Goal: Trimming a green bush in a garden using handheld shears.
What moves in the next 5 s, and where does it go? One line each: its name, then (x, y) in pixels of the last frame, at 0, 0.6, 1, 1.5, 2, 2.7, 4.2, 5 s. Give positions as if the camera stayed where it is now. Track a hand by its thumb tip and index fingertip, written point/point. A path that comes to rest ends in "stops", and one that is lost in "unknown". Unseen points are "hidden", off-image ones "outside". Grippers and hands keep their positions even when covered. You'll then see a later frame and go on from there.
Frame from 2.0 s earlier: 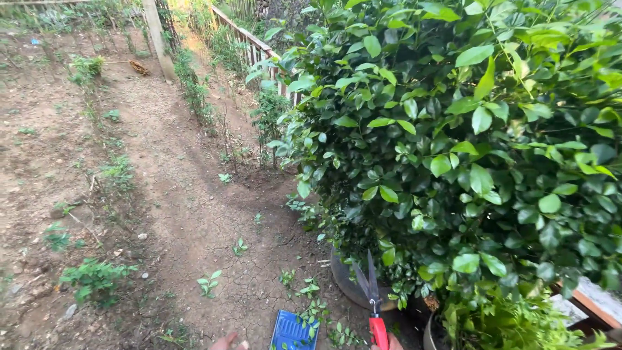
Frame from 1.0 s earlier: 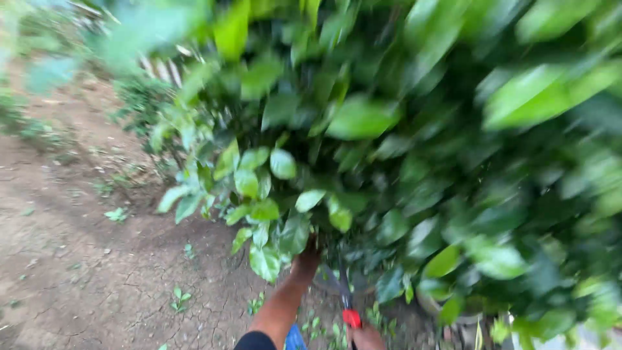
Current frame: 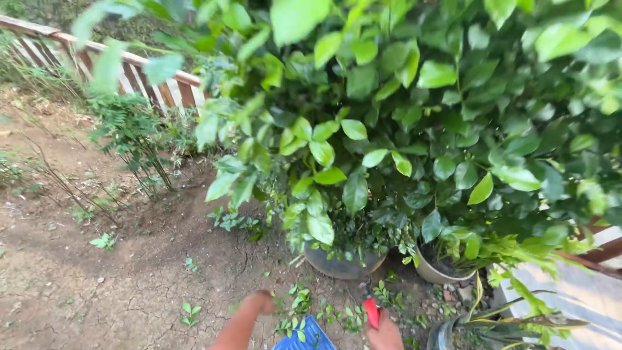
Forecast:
red-handled garden shears: (368, 301) (381, 245) (360, 243) (358, 257) (364, 285) (397, 248) (346, 244) (360, 254)
leafy green sprig: hidden hidden (285, 275) (235, 299) outside stops
left hand: (270, 309)/(266, 306) (321, 232)/(308, 208) (311, 236)/(314, 233) (274, 269)/(276, 270) (266, 258)/(264, 257) (329, 213)/(314, 207) (280, 247)/(281, 250) (260, 237)/(251, 230)
right hand: (367, 326)/(375, 316) (383, 278)/(397, 253) (369, 267)/(376, 243) (367, 280)/(373, 261) (374, 324)/(380, 301) (412, 292)/(417, 264) (352, 267)/(361, 255) (372, 296)/(380, 287)

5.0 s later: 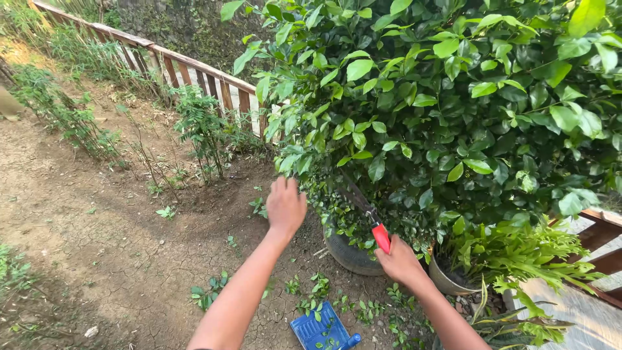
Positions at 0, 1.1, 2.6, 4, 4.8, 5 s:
red-handled garden shears: (373, 220) (367, 202) (360, 185) (417, 153) (458, 163) (459, 159)
left hand: (300, 192)/(294, 186) (300, 182)/(298, 186) (330, 152)/(330, 154) (369, 96)/(366, 93) (327, 134)/(314, 133) (360, 113)/(339, 113)
right hand: (380, 251)/(387, 248) (370, 227)/(378, 231) (361, 203)/(371, 206) (432, 171)/(435, 180) (482, 188)/(487, 207) (485, 184)/(488, 204)

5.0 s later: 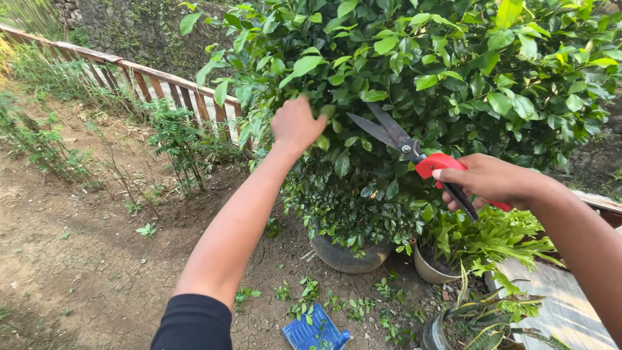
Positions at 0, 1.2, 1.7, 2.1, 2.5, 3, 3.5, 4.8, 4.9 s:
red-handled garden shears: (415, 155) (393, 153) (410, 134) (396, 115) (383, 132) (350, 201) (338, 285) (322, 154) (319, 150)
left hand: (323, 118)/(304, 119) (315, 96)/(308, 88) (363, 73)/(351, 70) (360, 68)/(358, 67) (327, 69)/(325, 72) (248, 176)/(243, 173) (279, 248)/(270, 239) (293, 93)/(293, 95) (292, 96)/(292, 99)
right hand: (440, 176)/(445, 195) (416, 170)/(422, 186) (427, 152)/(429, 169) (409, 130)/(411, 148) (400, 150)/(410, 170) (360, 224)/(373, 222) (328, 265)/(331, 254) (323, 187)/(323, 190) (320, 182)/(321, 186)

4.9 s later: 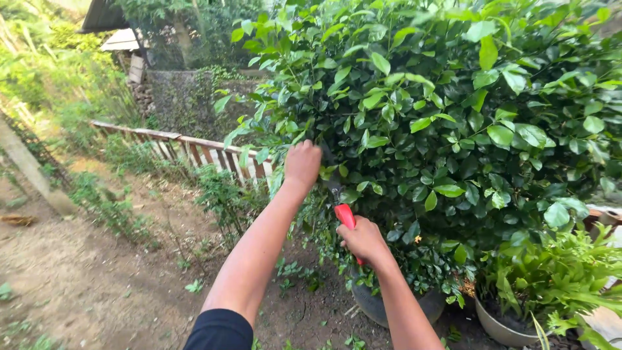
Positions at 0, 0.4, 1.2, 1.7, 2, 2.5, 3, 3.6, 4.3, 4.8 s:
red-handled garden shears: (339, 201) (336, 209) (354, 231) (353, 239) (352, 238) (338, 244) (347, 228) (335, 201) (338, 224) (329, 203)
left hand: (313, 153)/(313, 156) (315, 158)/(315, 158) (332, 163)/(321, 161) (326, 180)/(329, 153) (326, 179)/(322, 179) (316, 184)/(315, 182) (334, 167)/(323, 142) (322, 163)/(323, 166) (318, 170)/(303, 147) (312, 163)/(313, 166)
right hand: (341, 233)/(344, 236) (337, 240)/(338, 250) (355, 265)/(356, 265) (355, 273)/(355, 273) (353, 271)/(352, 273) (343, 279)/(342, 287) (347, 262)/(348, 268) (332, 230)/(332, 242) (337, 258)/(339, 260) (327, 230)/(329, 236)

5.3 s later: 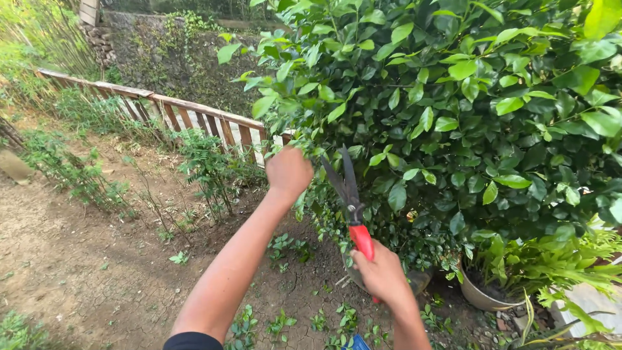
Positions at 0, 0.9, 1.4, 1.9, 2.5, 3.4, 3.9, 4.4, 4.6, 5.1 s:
red-handled garden shears: (355, 218) (365, 211) (366, 225) (354, 195) (367, 234) (382, 222) (382, 230) (367, 197) (375, 218) (383, 221)
left hand: (301, 161)/(297, 162) (328, 165)/(328, 165) (321, 168)/(324, 165) (320, 173)/(325, 163) (287, 194)/(285, 198) (339, 169)/(336, 172) (334, 171)/(331, 174) (334, 174)/(333, 180) (319, 181)/(315, 186) (319, 184)/(311, 172)
right hand: (357, 255)/(356, 254) (364, 246)/(371, 249) (368, 260)/(373, 261) (352, 227)/(361, 225) (367, 270)/(375, 271) (378, 257)/(394, 259) (380, 267)/(396, 269) (368, 226)/(383, 224) (380, 246)/(394, 252) (390, 253)/(404, 253)

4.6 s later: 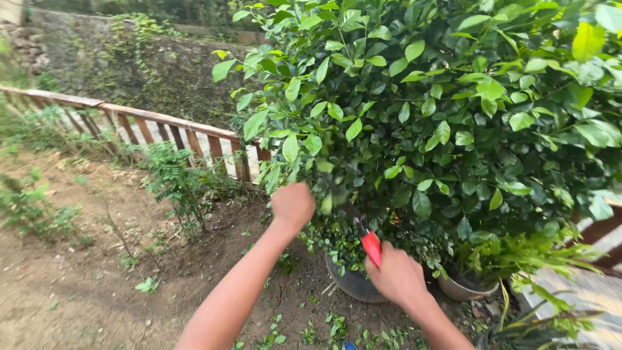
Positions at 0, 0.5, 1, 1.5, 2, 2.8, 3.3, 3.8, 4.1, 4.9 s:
red-handled garden shears: (364, 230) (372, 233) (364, 213) (348, 210) (357, 217) (362, 221) (346, 196) (366, 243) (373, 255) (384, 260)
left hand: (304, 197)/(300, 202) (304, 200)/(296, 188) (317, 176)/(317, 164) (312, 176)/(310, 178) (310, 166)/(299, 153) (315, 167)/(314, 166) (311, 171)/(310, 174) (307, 208)/(297, 205) (324, 205)/(304, 184) (342, 212)/(340, 213)
right hand: (373, 259)/(386, 263) (383, 264)/(395, 263) (370, 241)/(383, 241) (353, 234)/(360, 245) (361, 248)/(374, 249) (363, 252)/(378, 254) (345, 216)/(359, 219) (368, 274)/(384, 273) (375, 288)/(390, 287) (383, 290)/(400, 290)

